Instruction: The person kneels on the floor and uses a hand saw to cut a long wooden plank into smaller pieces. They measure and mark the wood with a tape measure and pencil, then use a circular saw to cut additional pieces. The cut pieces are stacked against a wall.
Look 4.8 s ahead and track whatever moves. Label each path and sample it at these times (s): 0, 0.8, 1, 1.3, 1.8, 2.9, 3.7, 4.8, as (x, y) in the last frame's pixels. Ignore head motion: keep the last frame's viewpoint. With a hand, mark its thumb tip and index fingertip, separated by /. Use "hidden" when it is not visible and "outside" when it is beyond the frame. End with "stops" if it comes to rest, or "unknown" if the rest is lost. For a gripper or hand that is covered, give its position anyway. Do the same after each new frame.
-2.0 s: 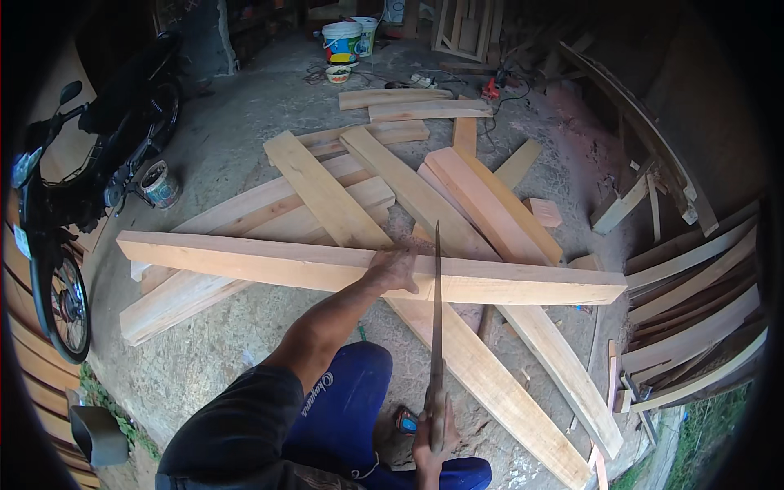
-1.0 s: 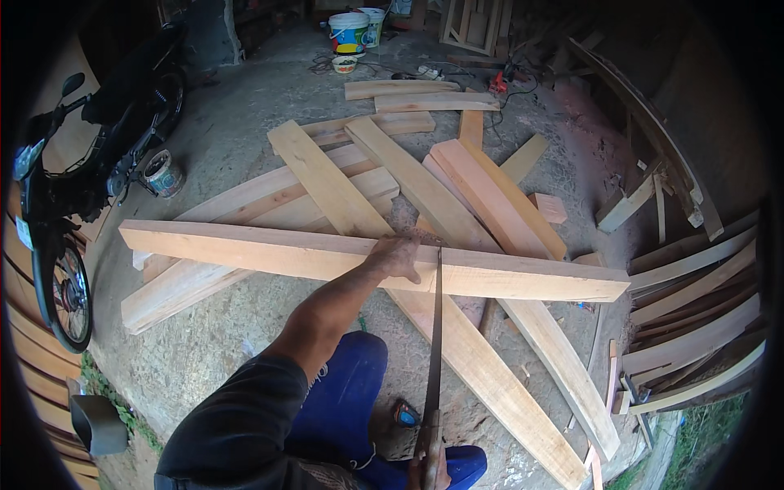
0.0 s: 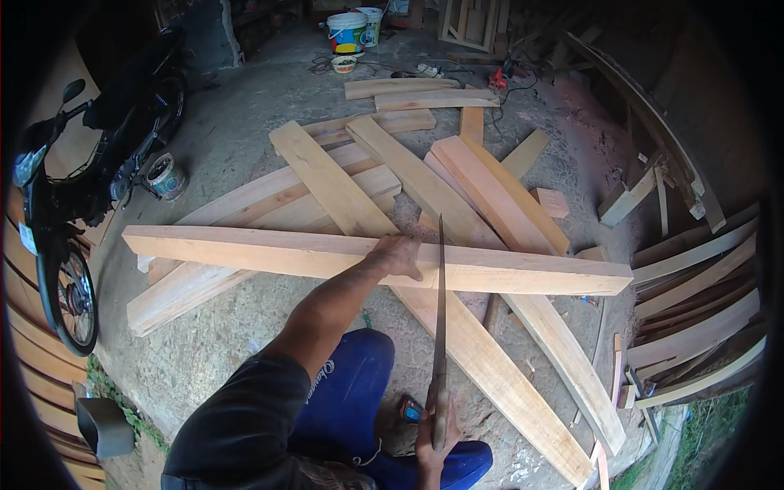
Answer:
hand saw: (441, 345) (447, 283) (445, 273) (439, 334) (437, 357) (438, 346) (441, 261) (439, 272)
right hand: (423, 406)/(445, 383) (434, 350)/(452, 327) (433, 334)/(451, 312) (424, 394)/(446, 371) (421, 409)/(442, 388) (422, 405)/(444, 384) (434, 325)/(448, 305) (429, 339)/(448, 316)

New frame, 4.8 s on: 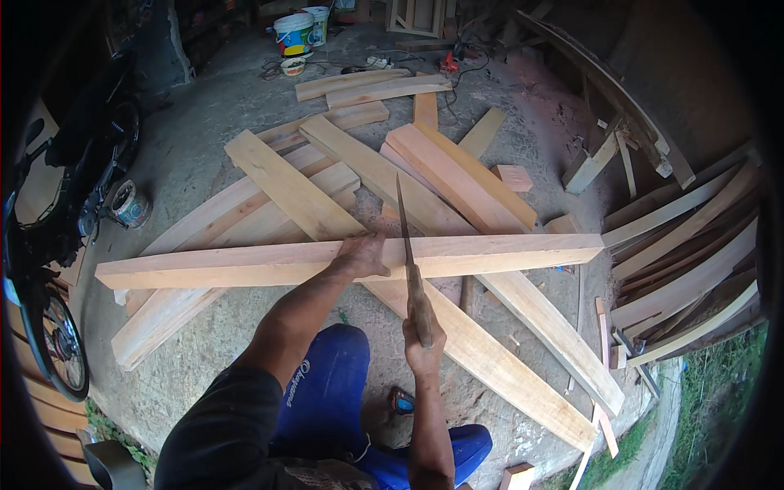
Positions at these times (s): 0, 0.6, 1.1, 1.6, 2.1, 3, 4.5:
hand saw: (410, 262) (416, 298) (411, 264) (416, 242) (528, 390) (506, 459) (488, 475)
long wooden plank: (262, 265) (266, 261) (261, 264) (253, 266) (252, 265) (250, 278) (260, 300)
left hand: (388, 275)/(380, 243) (387, 272)/(379, 241) (388, 272)/(382, 241) (389, 277)/(383, 248) (388, 276)/(381, 245) (364, 320)/(372, 288) (356, 388)/(366, 368)
right hand: (409, 330)/(425, 304) (411, 362)/(426, 337) (412, 329)/(424, 304) (417, 297)/(430, 275) (488, 432)/(515, 424) (445, 478)/(459, 471) (431, 477)/(445, 472)

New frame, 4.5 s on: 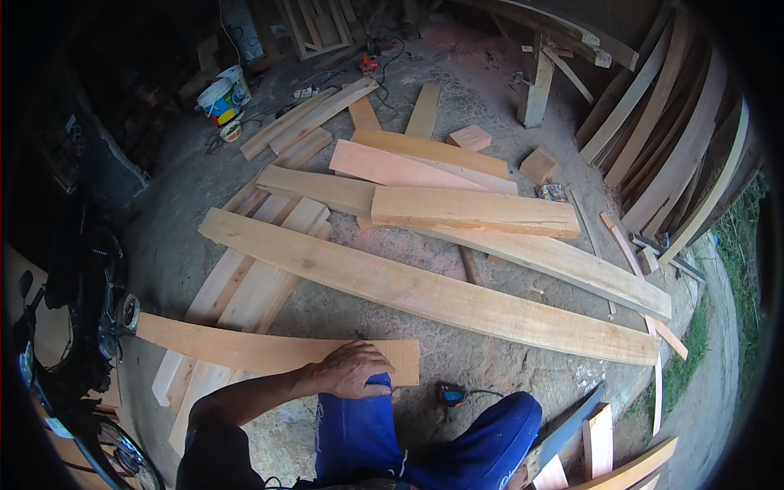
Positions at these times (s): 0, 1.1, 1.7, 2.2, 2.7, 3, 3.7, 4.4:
hand saw: (566, 429) (603, 407) (603, 407) (603, 407) (603, 407) (603, 407) hidden hidden
long wooden plank: (277, 354) (253, 348) stops
orange and black tape measure: (451, 394) (500, 401) (535, 377) (605, 317) (288, 405) (393, 452) (433, 377) (371, 355)
left hand: (387, 398)/(391, 376) (406, 448)/(402, 438) (387, 413)/(372, 410) (605, 294)/(599, 305) (328, 368)/(320, 390) (389, 395)/(396, 418) (407, 372)/(410, 364) (334, 370)/(326, 352)
right hand: (510, 454)/(522, 443) (491, 399)/(490, 398) outside (657, 306)/(626, 295) (692, 424)/(661, 438) (664, 367)/(652, 374) (408, 337)/(415, 338) (392, 363)/(377, 357)

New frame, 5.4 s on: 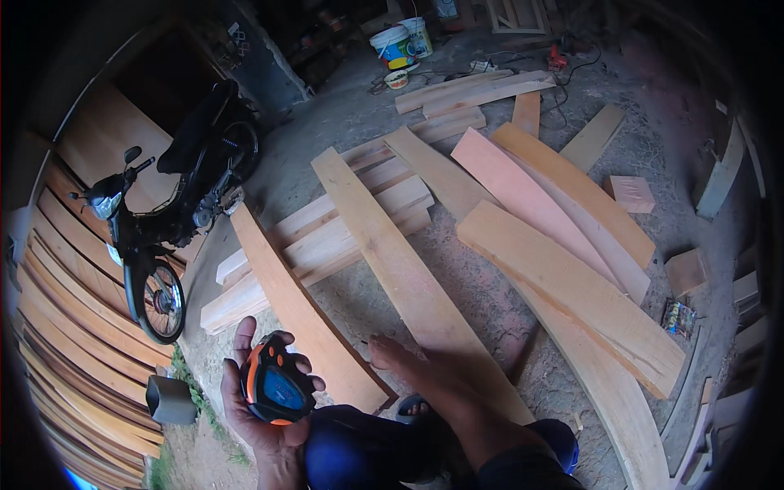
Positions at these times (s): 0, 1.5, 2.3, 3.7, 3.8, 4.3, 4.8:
orange and black tape measure: (278, 382) (596, 281) (500, 269) (493, 266) (494, 268) (494, 268) (492, 258)
green pencil: (366, 342) (620, 281) (579, 286) (591, 304) (591, 306) (586, 300) (588, 299)
left hand: (221, 358)/(256, 314) (589, 305)/(609, 252) (519, 270)/(520, 269) (525, 268)/(526, 272) (524, 270)/(527, 272) (519, 266)/(530, 268) (518, 241)/(524, 245)
right hand: (373, 350)/(376, 345) (606, 290)/(607, 271) (567, 294)/(571, 297) (580, 287)/(573, 293) (575, 290)/(572, 292) (569, 289)/(567, 290) (569, 287)/(568, 288)

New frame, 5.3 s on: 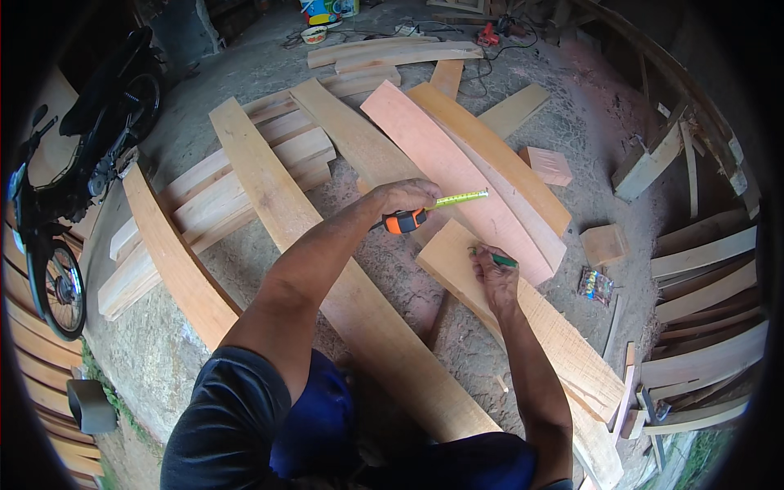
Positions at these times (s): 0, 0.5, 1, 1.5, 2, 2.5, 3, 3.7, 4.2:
orange and black tape measure: (403, 220) (404, 223) (437, 245) (405, 237) (411, 234) (406, 228) stops
green pencil: (500, 258) (502, 258) (542, 275) (579, 312) (595, 363) (588, 359) (582, 356) (580, 356) (593, 390)
left hand: (431, 207)/(433, 211) (435, 213)/(435, 218) (472, 252)/(471, 254) (445, 243)/(433, 237) (439, 240)/(433, 225) (431, 234)/(432, 227) (438, 232)/(430, 221) (434, 233)/(434, 222) (430, 230)/(431, 220)
right hand: (478, 247)/(476, 247) (489, 242)/(482, 248) (528, 267)/(525, 268) (564, 305)/(564, 317) (584, 349)/(579, 363) (579, 345)/(573, 361) (573, 342)/(565, 358) (570, 344)/(570, 343) (606, 371)/(593, 356)

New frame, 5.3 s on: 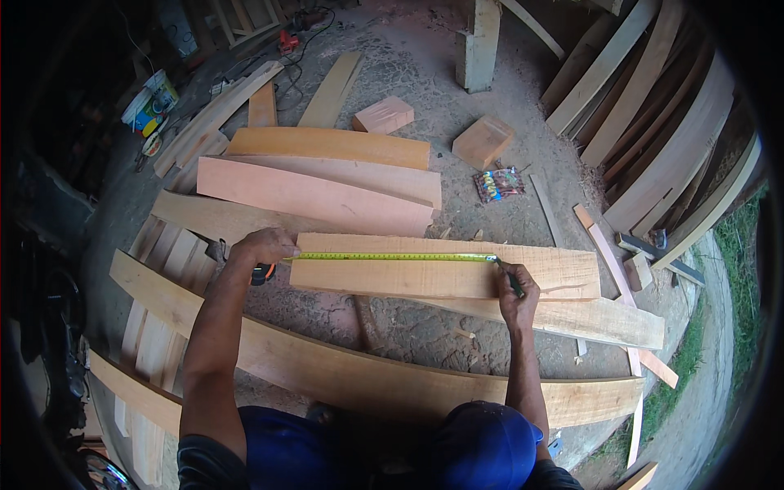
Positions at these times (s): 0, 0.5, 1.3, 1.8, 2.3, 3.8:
orange and black tape measure: (261, 272) (262, 274) (261, 274) (274, 273) (277, 275) (287, 275)
green pencil: (512, 282) (508, 284) (510, 285) (521, 273) (522, 276) (539, 291)
left hand: (298, 253)/(286, 255) (298, 253)/(291, 255) (299, 253)/(287, 254) (311, 254)/(291, 258) (316, 256)/(297, 260) (326, 257)/(308, 261)
right hand: (506, 276)/(503, 272) (503, 278)/(501, 275) (504, 274)/(501, 271) (514, 265)/(515, 259) (516, 266)/(518, 262) (539, 284)/(538, 279)

